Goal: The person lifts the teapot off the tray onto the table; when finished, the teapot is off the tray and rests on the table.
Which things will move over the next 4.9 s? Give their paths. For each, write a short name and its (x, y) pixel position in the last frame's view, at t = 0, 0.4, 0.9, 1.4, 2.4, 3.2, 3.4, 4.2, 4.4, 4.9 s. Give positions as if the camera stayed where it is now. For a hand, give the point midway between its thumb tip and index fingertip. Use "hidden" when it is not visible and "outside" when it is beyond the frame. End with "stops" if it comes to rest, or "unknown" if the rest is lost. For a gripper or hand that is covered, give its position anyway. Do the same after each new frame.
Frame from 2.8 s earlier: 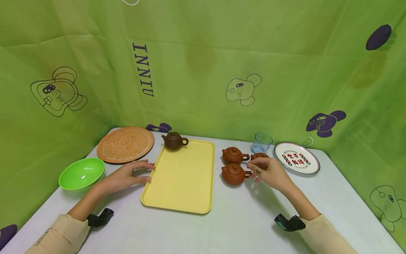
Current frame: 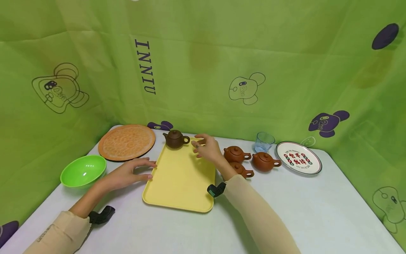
dark brown clay teapot: (174, 140) (174, 140) (174, 140) (174, 139) (174, 140) (185, 144) (192, 146) (222, 153) (231, 155) (252, 162)
right hand: (191, 139) (187, 138) (186, 138) (184, 138) (185, 139) (199, 142) (206, 144) (238, 153) (248, 156) (271, 163)

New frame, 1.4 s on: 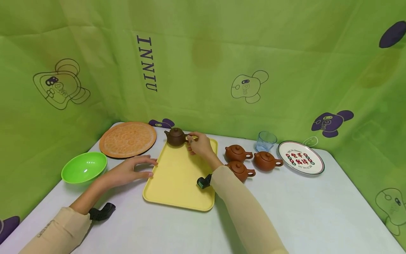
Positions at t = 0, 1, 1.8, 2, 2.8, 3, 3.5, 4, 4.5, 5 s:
dark brown clay teapot: (176, 138) (175, 138) (186, 142) (193, 145) (223, 152) (233, 155) (254, 161) (268, 169) (273, 176) (272, 179)
right hand: (186, 136) (186, 137) (201, 140) (207, 143) (239, 152) (250, 155) (273, 162) (287, 170) (290, 176) (291, 180)

